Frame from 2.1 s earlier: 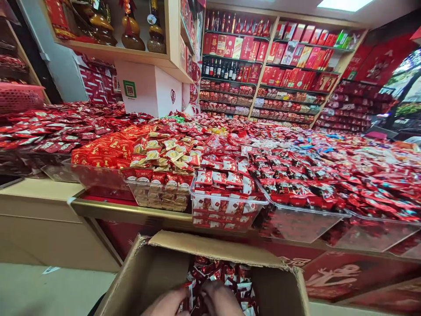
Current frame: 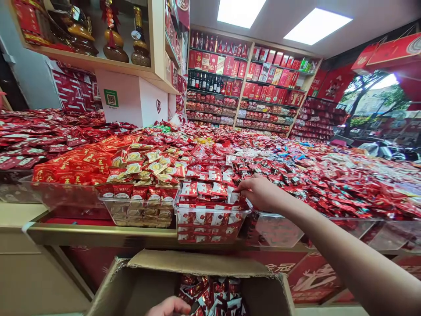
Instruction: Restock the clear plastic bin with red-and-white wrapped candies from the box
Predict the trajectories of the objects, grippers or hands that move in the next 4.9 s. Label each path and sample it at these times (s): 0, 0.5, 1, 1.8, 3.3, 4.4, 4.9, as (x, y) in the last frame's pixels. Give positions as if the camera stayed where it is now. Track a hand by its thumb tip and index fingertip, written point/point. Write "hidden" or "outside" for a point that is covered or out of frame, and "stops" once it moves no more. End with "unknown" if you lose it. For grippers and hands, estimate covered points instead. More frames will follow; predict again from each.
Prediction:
red-and-white wrapped candy: hidden hidden hidden hidden hidden (214, 299) (247, 250)
right hand: (244, 192)/(237, 195) (244, 195)/(239, 198) (253, 181)/(248, 186) (249, 197)/(240, 199) (239, 302)/(235, 306) (231, 298)/(225, 292) (256, 255)/(256, 238)

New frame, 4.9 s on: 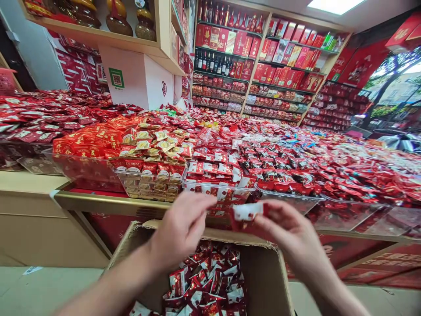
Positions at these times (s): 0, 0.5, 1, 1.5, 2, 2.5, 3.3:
red-and-white wrapped candy: (247, 214) (228, 170) (227, 169) (232, 174) (232, 175) hidden hidden
left hand: (204, 216)/(220, 202) (216, 179)/(227, 176) (228, 176)/(234, 159) (227, 179)/(232, 175) (229, 176)/(232, 172) (194, 272)/(207, 274) (194, 296)/(202, 271)
right hand: (255, 217)/(256, 205) (236, 168)/(228, 164) (233, 173)/(225, 170) (244, 176)/(237, 172) (244, 178)/(236, 172) (227, 306)/(220, 294) (228, 287)/(226, 289)

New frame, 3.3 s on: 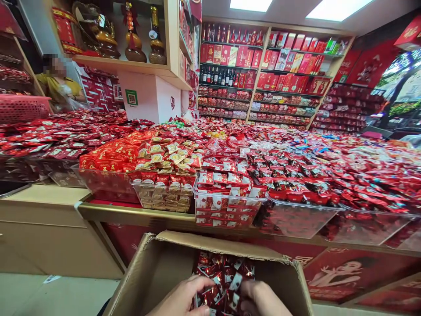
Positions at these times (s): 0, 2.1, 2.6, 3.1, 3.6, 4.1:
red-and-white wrapped candy: hidden (198, 225) (202, 178) (200, 176) (204, 175) (204, 175)
red-and-white wrapped candy: hidden hidden (177, 278) (188, 254) (198, 232) (213, 240)
right hand: (245, 304)/(243, 307) (211, 240)/(211, 247) (211, 172)/(211, 174) (206, 180)/(209, 180) (206, 236)/(213, 236) (217, 251)/(219, 242)

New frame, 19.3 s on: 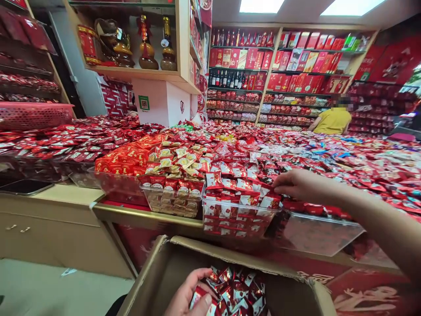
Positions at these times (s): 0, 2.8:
right hand: (276, 188)/(275, 193) (274, 175)/(272, 176)

